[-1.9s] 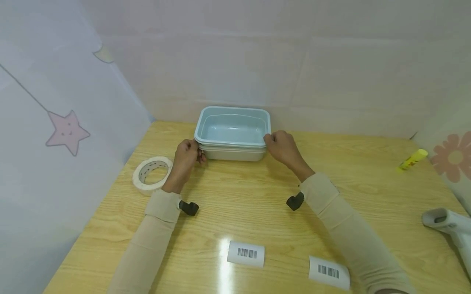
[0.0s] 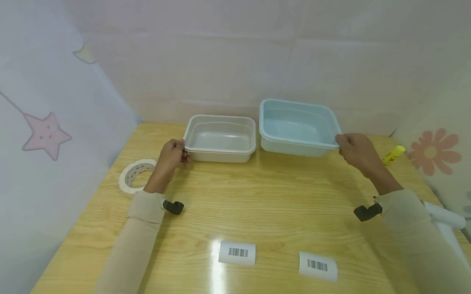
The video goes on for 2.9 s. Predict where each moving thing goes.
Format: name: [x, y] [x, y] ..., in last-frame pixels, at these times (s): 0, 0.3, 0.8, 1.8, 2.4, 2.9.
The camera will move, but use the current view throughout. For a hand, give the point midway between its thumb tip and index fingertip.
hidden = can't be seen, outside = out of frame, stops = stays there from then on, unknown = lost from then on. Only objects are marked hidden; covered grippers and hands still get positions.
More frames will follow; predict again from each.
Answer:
light blue plastic tub: [300, 128] [311, 135] [308, 142] stops
right hand: [334, 144] [343, 151] [339, 155] [339, 156] [342, 158] [347, 150]

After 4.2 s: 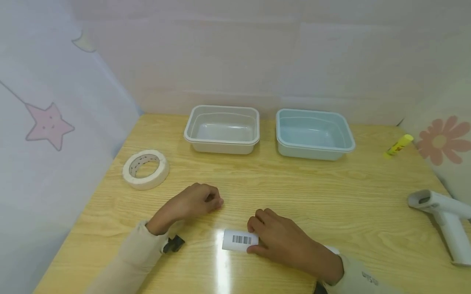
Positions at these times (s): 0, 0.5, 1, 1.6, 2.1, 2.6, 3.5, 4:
white barcode label: [241, 240] [247, 211] [245, 203] [244, 196] [245, 195] [238, 192] stops
left hand: [214, 204] [220, 203] [223, 195] [223, 189] [224, 190] stops
right hand: [246, 243] [251, 215] [249, 207] [247, 197] [240, 194] [231, 191] stops

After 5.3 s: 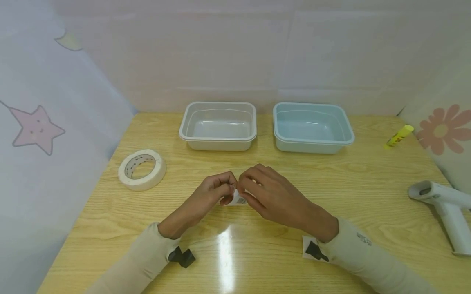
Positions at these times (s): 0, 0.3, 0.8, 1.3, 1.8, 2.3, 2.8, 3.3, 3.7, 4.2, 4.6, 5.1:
white barcode label: [238, 198] [239, 198] [242, 198] [239, 197] [236, 192] [236, 192] [241, 194] [241, 197] [248, 197] [251, 186] [254, 190] [246, 181]
left hand: [228, 191] [228, 191] [227, 191] [228, 189] [225, 186] [224, 187] [222, 191] [223, 196] [224, 202] [223, 203] [236, 186] [227, 180]
right hand: [235, 192] [237, 195] [234, 191] [237, 194] [239, 193] [243, 193] [247, 197] [250, 198] [253, 194] [253, 187] [247, 185] [241, 177]

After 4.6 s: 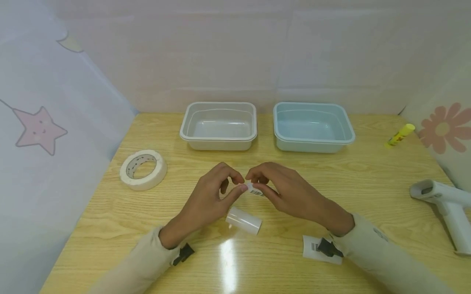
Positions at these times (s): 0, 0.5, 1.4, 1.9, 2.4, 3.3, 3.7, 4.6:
white barcode label: [254, 189] [246, 180] [222, 155] [218, 151] [219, 149] [218, 148] stops
left hand: [236, 186] [227, 179] [201, 156] [197, 154] [185, 139] [192, 142] stops
right hand: [247, 184] [241, 176] [229, 156] [223, 153] [223, 151] [223, 149] stops

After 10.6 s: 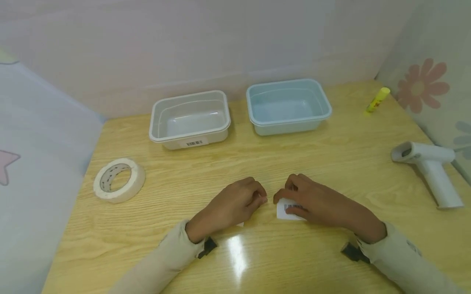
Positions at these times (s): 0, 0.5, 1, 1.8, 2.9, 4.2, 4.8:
white barcode label: [292, 210] [295, 207] [289, 202] [278, 187] [278, 184] [269, 184] [280, 175]
left hand: [259, 200] [262, 203] [265, 202] [259, 186] [260, 187] [260, 184] [251, 179]
right hand: [276, 207] [283, 210] [280, 203] [267, 191] [266, 185] [267, 185] [287, 175]

